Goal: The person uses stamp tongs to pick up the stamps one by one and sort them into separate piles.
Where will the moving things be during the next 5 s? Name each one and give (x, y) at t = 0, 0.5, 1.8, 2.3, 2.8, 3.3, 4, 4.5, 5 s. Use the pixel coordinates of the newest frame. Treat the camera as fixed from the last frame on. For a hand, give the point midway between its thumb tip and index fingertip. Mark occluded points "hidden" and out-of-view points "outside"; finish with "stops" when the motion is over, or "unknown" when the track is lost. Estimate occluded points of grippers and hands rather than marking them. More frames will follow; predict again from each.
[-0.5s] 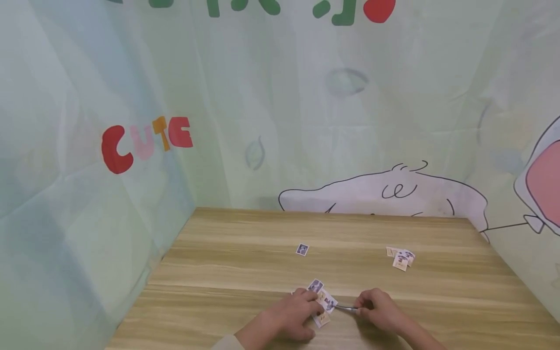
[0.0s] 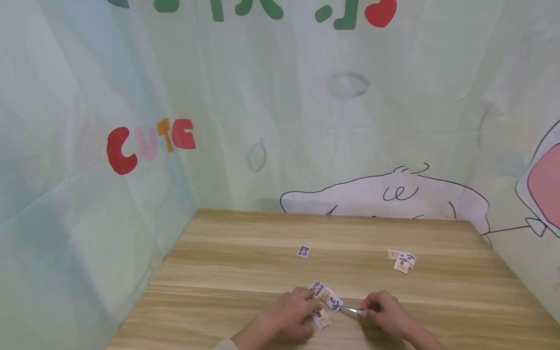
metal stamp tongs: (353, 311) (358, 308) (392, 291) (407, 288) (420, 285) (427, 285) (432, 289) stops
cream stamp with purple picture: (331, 299) (334, 300) (370, 276) (385, 270) (399, 266) (407, 266) (415, 270) stops
left hand: (305, 315) (300, 304) stops
right hand: (351, 312) (354, 310) (389, 294) (401, 290) (415, 288) (420, 288) (428, 292) stops

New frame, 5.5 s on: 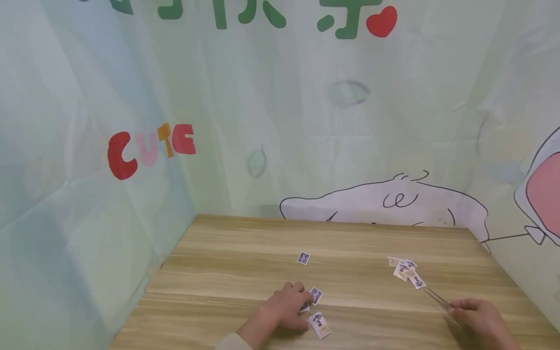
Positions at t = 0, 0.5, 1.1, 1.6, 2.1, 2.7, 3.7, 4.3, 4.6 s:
metal stamp tongs: (439, 299) (430, 298) (404, 296) (387, 295) (376, 293) (357, 292) (338, 285) (332, 288) (330, 289)
right hand: (434, 308) (427, 304) (402, 301) (384, 298) (372, 295) (353, 293) (335, 285) (328, 286) (327, 288)

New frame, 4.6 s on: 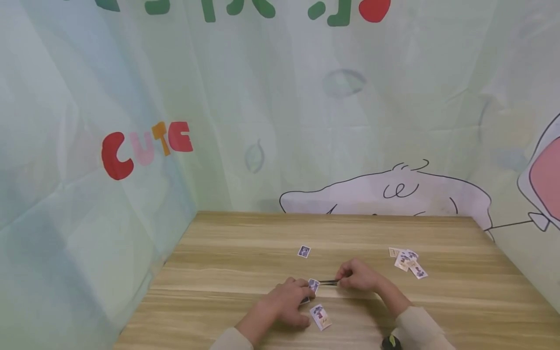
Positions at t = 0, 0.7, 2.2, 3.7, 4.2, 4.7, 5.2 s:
metal stamp tongs: (330, 282) (331, 282) (335, 270) (332, 258) (328, 257) stops
small dark blue stamp: (313, 286) (313, 285) (316, 267) (315, 253) stops
left hand: (301, 307) (302, 307) (294, 310) (288, 312) stops
right hand: (327, 281) (327, 281) (332, 273) (328, 262) (324, 260) stops

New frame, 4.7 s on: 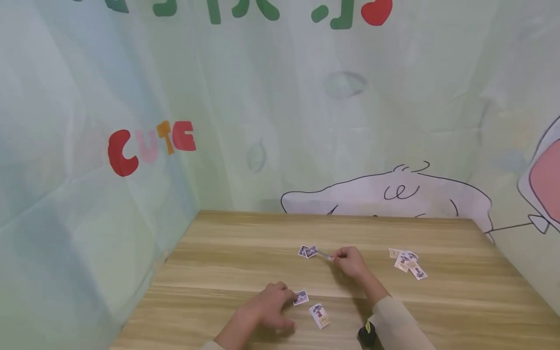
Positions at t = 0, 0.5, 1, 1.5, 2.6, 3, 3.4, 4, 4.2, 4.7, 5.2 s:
metal stamp tongs: (326, 257) (326, 256) (329, 255) (325, 267) (326, 292) (324, 294) (320, 296) (320, 294) (322, 290) (327, 296) (345, 294)
small dark blue stamp: (300, 297) (300, 297) (300, 297) (300, 297) (300, 297) (300, 297) (300, 297) (301, 294) (301, 290) (307, 295) (323, 288)
left hand: (286, 309) (286, 311) (286, 310) (286, 310) (287, 316) (287, 317) (287, 318) (288, 315) (287, 313) (295, 319) (303, 324)
right hand: (322, 258) (321, 258) (323, 258) (322, 270) (325, 291) (324, 293) (318, 295) (319, 293) (320, 291) (327, 298) (342, 296)

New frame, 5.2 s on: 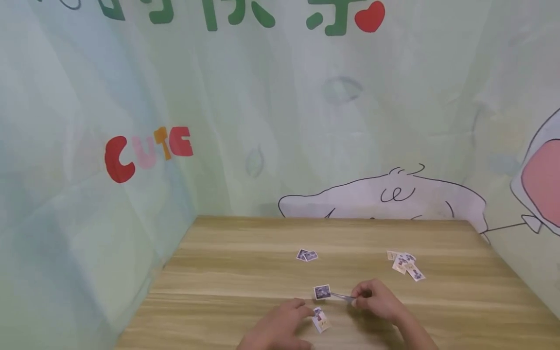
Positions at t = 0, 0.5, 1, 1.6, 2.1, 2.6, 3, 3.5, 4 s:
metal stamp tongs: (344, 297) (359, 293) (362, 293) (353, 279) (344, 270) (331, 266) (326, 266) stops
small dark blue stamp: (322, 292) (338, 288) (341, 286) (332, 271) (324, 262) (313, 260) (309, 260) stops
left hand: (302, 328) (305, 330) (306, 332) (306, 334) (306, 333) (309, 335) stops
right hand: (341, 299) (354, 297) (358, 296) (350, 282) (340, 274) (327, 269) (322, 268) stops

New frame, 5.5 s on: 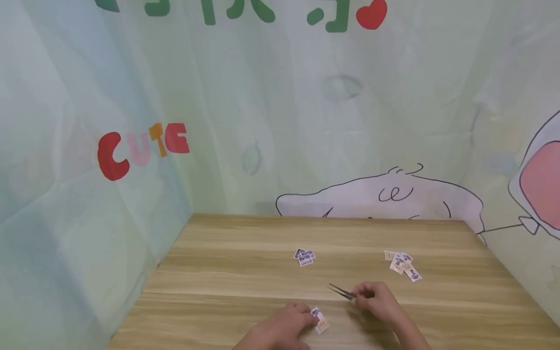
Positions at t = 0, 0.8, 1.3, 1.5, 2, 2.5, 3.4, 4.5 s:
metal stamp tongs: (344, 293) (349, 321) (348, 329) (345, 329) (342, 324) (341, 321) (346, 316) (385, 300)
cream stamp with purple picture: (319, 320) (318, 317) (318, 315) (318, 316) (318, 315) (318, 312) (322, 307) (362, 286)
left hand: (303, 333) (301, 329) (300, 327) (300, 326) (300, 327) (300, 326) (299, 320) (318, 309)
right hand: (341, 298) (349, 323) (348, 330) (346, 330) (340, 325) (338, 321) (343, 319) (382, 305)

